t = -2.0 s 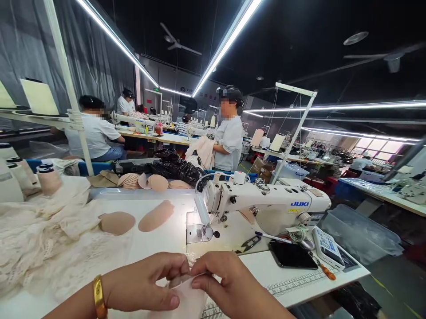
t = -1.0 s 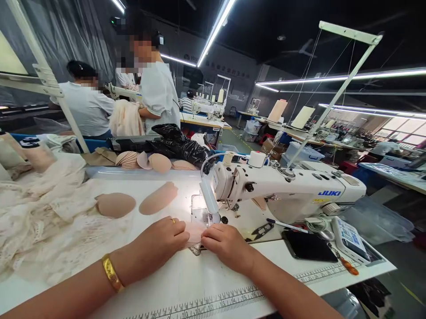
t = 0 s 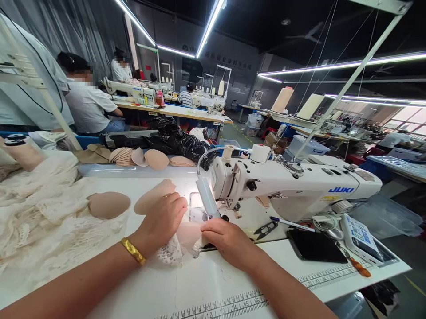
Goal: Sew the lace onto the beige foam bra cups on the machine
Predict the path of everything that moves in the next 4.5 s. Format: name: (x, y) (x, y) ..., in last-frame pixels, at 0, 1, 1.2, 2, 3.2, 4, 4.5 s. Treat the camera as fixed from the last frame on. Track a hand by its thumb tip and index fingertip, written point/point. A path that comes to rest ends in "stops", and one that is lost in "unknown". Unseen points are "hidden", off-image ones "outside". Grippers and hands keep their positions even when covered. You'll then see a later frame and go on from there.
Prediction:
beige foam bra cup with lace: (187, 235) (198, 231) (198, 232) (204, 224) (200, 228) (174, 314) (175, 315)
left hand: (183, 205)/(183, 213) (195, 232)/(198, 240) (195, 232)/(196, 241) (205, 221)/(204, 228) (190, 225)/(200, 225) (158, 273)/(174, 272) (160, 276)/(169, 281)
right hand: (209, 233)/(203, 243) (218, 236)/(206, 241) (219, 236)/(206, 241) (220, 227)/(211, 227) (210, 230)/(207, 225) outside/(204, 260) (195, 314)/(207, 257)

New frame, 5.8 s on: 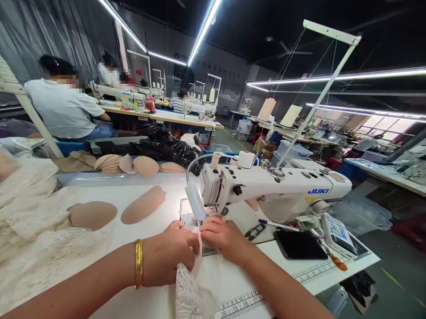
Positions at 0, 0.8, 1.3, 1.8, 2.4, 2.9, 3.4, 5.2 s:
beige foam bra cup with lace: (195, 253) (197, 244) (197, 242) (195, 237) (200, 236) (204, 232) (194, 230) (199, 228)
left hand: (182, 271)/(181, 279) (190, 262)/(188, 268) (189, 255)/(188, 261) (185, 238)/(184, 246) (186, 231)/(185, 242) (190, 230)/(191, 241) (191, 247)/(196, 238) unknown
right hand: (210, 232)/(202, 240) (214, 230)/(203, 233) (215, 230)/(203, 231) (214, 236)/(202, 241) (219, 234)/(208, 237) (222, 225)/(210, 224) (210, 241)/(197, 232) (222, 221)/(213, 222)

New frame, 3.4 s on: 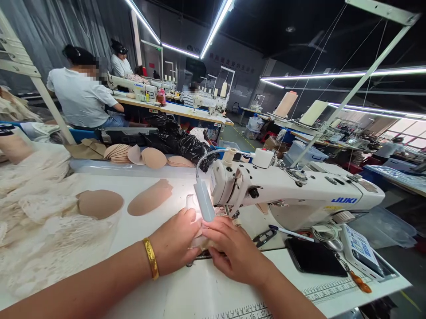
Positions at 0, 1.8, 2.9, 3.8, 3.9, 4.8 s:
beige foam bra cup with lace: (200, 231) (205, 230) (201, 221) (193, 203) stops
cream lace piece: (71, 245) (71, 245) (71, 245) (71, 245) (71, 245) outside
right hand: (216, 244)/(203, 233) (230, 223)/(220, 223) (222, 240)/(215, 246) (221, 235)/(210, 233) (220, 235)/(210, 233) (162, 302)/(151, 310)

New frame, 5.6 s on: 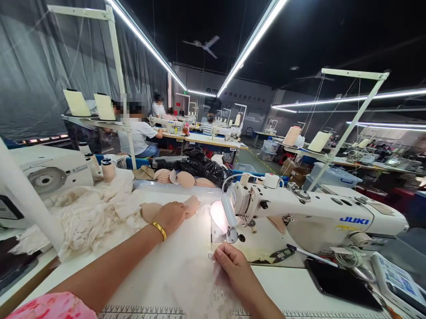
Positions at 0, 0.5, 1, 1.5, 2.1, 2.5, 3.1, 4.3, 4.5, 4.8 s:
cream lace piece: (198, 284) (202, 291) (215, 293) (209, 300) (213, 246) (222, 243) (223, 243) (223, 248) stops
beige foam bra cup: (190, 206) (191, 206) (196, 283) (209, 295) (215, 243) (224, 239) (225, 238) stops
left hand: (186, 216)/(183, 214) (187, 216)/(185, 208) (196, 266)/(192, 278) (207, 286)/(205, 280) (204, 250)/(211, 258) (215, 241)/(213, 252) (221, 241)/(224, 248) (224, 237)/(228, 237) stops
right hand: (216, 247)/(215, 261) (215, 250)/(215, 264) (226, 241)/(219, 257) (222, 263)/(215, 266) (223, 251)/(218, 257) (237, 245)/(227, 247) (239, 247)/(230, 250) (242, 244)/(231, 241) stops

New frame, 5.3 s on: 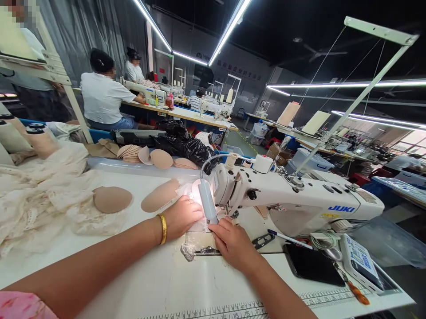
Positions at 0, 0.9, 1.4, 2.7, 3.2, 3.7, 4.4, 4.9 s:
cream lace piece: (198, 222) (146, 313) (146, 279) outside (201, 284) (205, 280) (203, 266) (202, 262)
beige foam bra cup: (200, 219) outside (172, 296) (202, 276) (205, 249) (208, 245) (205, 235) (206, 231)
left hand: (194, 217)/(198, 222) outside/(188, 286) (158, 261)/(169, 252) (180, 308)/(184, 305) (179, 270)/(191, 270) (188, 269)/(199, 263) (180, 245)/(195, 252) (178, 244)/(190, 248)
right hand: (218, 234)/(210, 233) (191, 278)/(181, 254) (179, 301)/(201, 248) (209, 254)/(205, 262) (218, 236)/(208, 240) (220, 232)/(209, 233) (223, 231)/(212, 236) unknown

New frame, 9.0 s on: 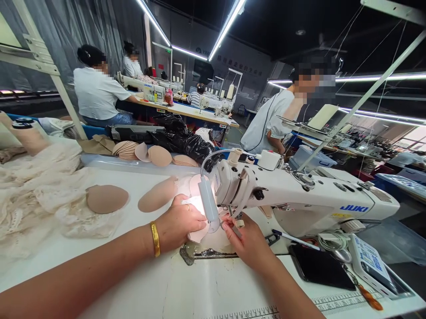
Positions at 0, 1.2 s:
cream lace piece: (206, 235) (199, 212)
beige foam bra cup: (202, 222) (198, 205)
right hand: (227, 224)/(222, 222) (220, 233)/(210, 231)

